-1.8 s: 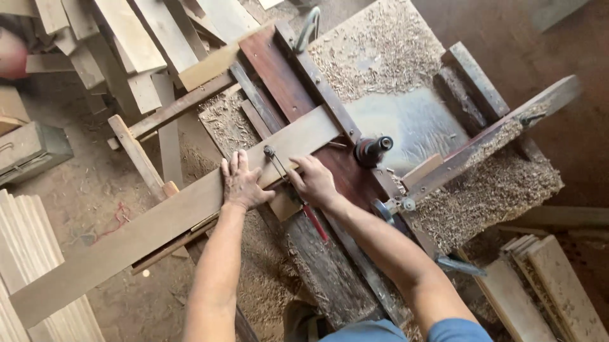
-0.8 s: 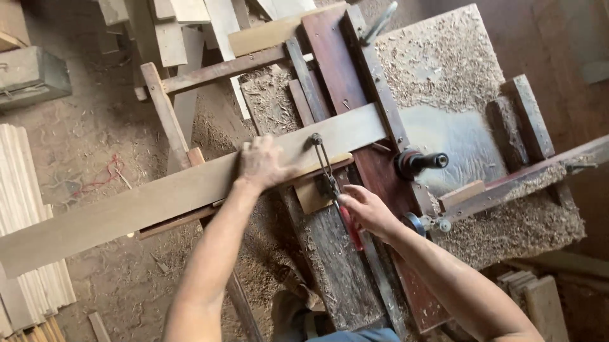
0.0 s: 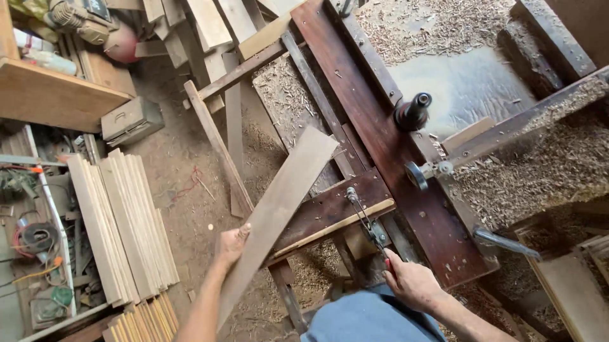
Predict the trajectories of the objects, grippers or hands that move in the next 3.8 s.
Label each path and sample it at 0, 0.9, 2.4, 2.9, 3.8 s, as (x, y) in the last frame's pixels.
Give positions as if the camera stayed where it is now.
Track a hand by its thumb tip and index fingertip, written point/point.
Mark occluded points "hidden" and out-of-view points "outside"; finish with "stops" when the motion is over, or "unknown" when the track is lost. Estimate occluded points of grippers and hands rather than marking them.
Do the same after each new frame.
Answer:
pale wooden plank: (268, 228) (341, 305) (454, 297) (430, 269) (413, 233)
dark red wooden sliding jig: (309, 217) (284, 260) stops
red-handled toggle clamp: (375, 233) (383, 283) stops
left hand: (247, 227)/(241, 246) outside (421, 246)/(412, 257) (373, 152)/(346, 158) (365, 126)/(342, 137)
right hand: (385, 272)/(387, 249) outside (502, 337)/outside (482, 331)/outside (480, 328)/outside

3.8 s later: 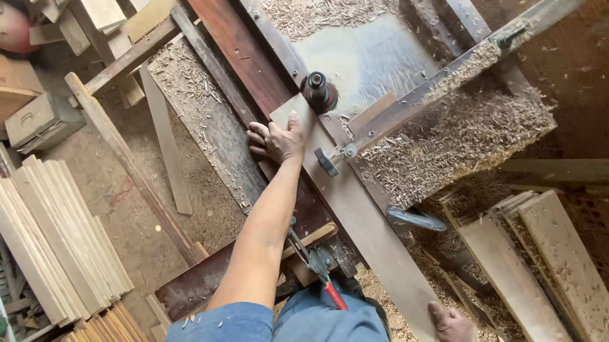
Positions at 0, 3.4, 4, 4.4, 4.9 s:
pale wooden plank: (360, 219) (313, 147) (305, 129) (305, 127) (295, 106)
left hand: (294, 110)/(275, 124) (261, 54)/(242, 73) (278, 89)/(258, 105) (311, 133)/(288, 144) (293, 107)/(272, 119)
right hand: (434, 303)/(448, 326) (444, 293)/(449, 307) (432, 280)/(427, 282) (426, 283)/(420, 285) (395, 259)/(427, 262)

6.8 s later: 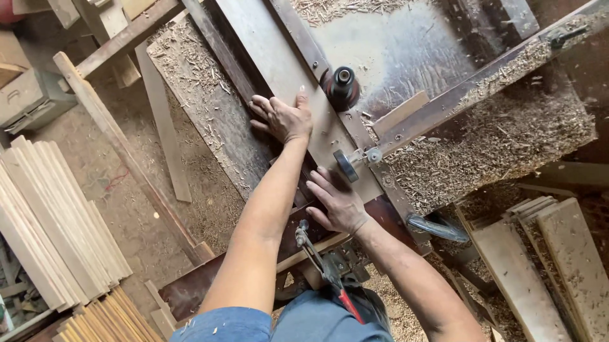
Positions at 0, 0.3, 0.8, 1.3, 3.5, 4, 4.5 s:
pale wooden plank: (271, 57) (270, 40) (229, 57) (233, 34) (132, 193) outside outside
dark red wooden sliding jig: (224, 271) (224, 271) (224, 271) (224, 271) (224, 271) (224, 271) (223, 335)
left hand: (302, 89)/(269, 100) (313, 76)/(267, 79) (318, 99)/(294, 96) (302, 76)/(284, 79) (253, 232)/(259, 230) (237, 189)/(228, 190) (260, 305)/(246, 294)
right hand: (309, 210)/(309, 182) (300, 196)/(304, 159) (298, 184)/(301, 146) (285, 170)/(290, 134) unknown

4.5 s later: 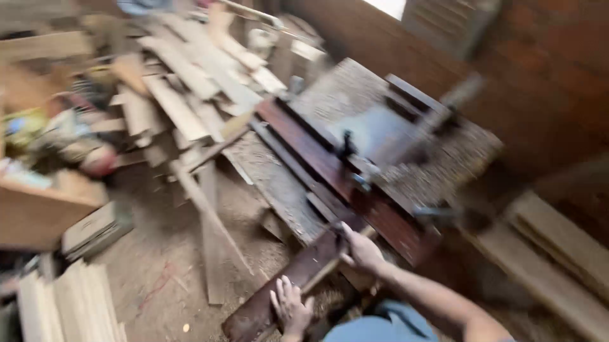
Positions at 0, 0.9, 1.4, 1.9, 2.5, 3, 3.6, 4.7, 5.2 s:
reddish-streaked wooden plank: (421, 159) (421, 159) (421, 159) outside (559, 292) (524, 228) (561, 307) (433, 281) (318, 289)
dark red wooden sliding jig: (290, 280) (311, 240) stops
right hand: (344, 257)/(348, 225) outside/(467, 340) (601, 328)/(603, 294) (591, 290)/(592, 301) (575, 290)/(568, 301) (564, 262)/(555, 275) (517, 257)/(508, 278) (414, 287)/(403, 286) (390, 199)/(387, 192)

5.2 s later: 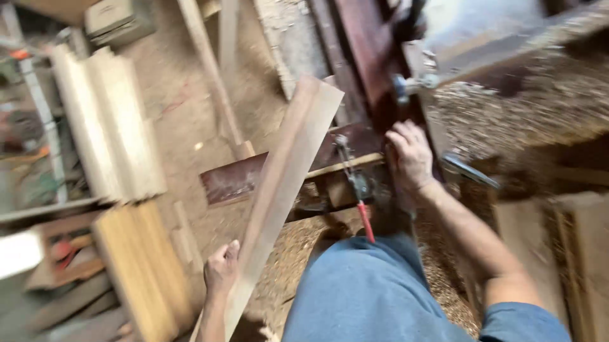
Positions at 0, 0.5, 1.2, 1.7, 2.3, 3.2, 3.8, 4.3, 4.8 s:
reddish-streaked wooden plank: (268, 209) (250, 194) (253, 193) (250, 198) (245, 197) (261, 179) (246, 188) (245, 195) (249, 171)
dark red wooden sliding jig: (309, 157) (309, 157) (309, 157) (309, 157) (309, 157) (309, 157) (309, 157) (309, 157) (276, 179)
red-handled toggle clamp: (356, 186) (356, 186) (374, 194) (363, 202) (362, 201) (362, 201) (370, 190) (377, 192) (363, 181)
left hand: (236, 243)/(232, 255) (220, 221)/(216, 236) (218, 195)/(212, 203) (272, 171)/(256, 184) (279, 176)/(258, 184) (347, 184)/(339, 167) (349, 189)/(342, 163) (352, 189)/(341, 165) (347, 174)/(341, 151)
right hand: (386, 147)/(388, 135) (390, 180)/(395, 156) (376, 229)/(379, 238) (366, 246)/(373, 253) (366, 167)/(368, 155) (366, 128)/(367, 117) (362, 230)/(372, 215) (368, 225)/(379, 223) (353, 131)/(357, 112)

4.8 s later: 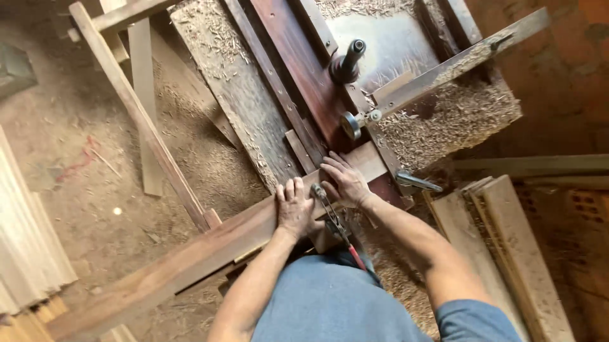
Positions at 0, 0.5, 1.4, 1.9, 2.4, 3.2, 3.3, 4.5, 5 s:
reddish-streaked wooden plank: (219, 247) (231, 218) (211, 196) (221, 185) (224, 178) (224, 173) (227, 170) (238, 157) (222, 189)
dark red wooden sliding jig: (255, 252) (251, 240) (228, 219) (231, 212) (232, 207) (230, 202) (232, 199) (237, 194) (253, 208)
red-handled toggle clamp: (337, 226) (325, 219) (315, 199) (316, 192) (314, 193) (311, 188) (311, 187) (313, 182) (314, 198)
left hand: (324, 226)/(313, 203) (313, 211)/(309, 176) (300, 190)/(298, 160) (301, 182)/(294, 148) (301, 179)/(290, 147) (306, 173)/(289, 140) (306, 173)/(288, 139) (310, 167)/(291, 131) (266, 202)/(256, 186)
right hand: (325, 184)/(325, 165) (316, 171)/(316, 152) (306, 145)/(308, 131) (306, 134)/(309, 120) (307, 131)/(310, 118) (305, 128)/(310, 115) (305, 127)/(310, 114) (308, 118)/(314, 107) (315, 128)/(316, 126)

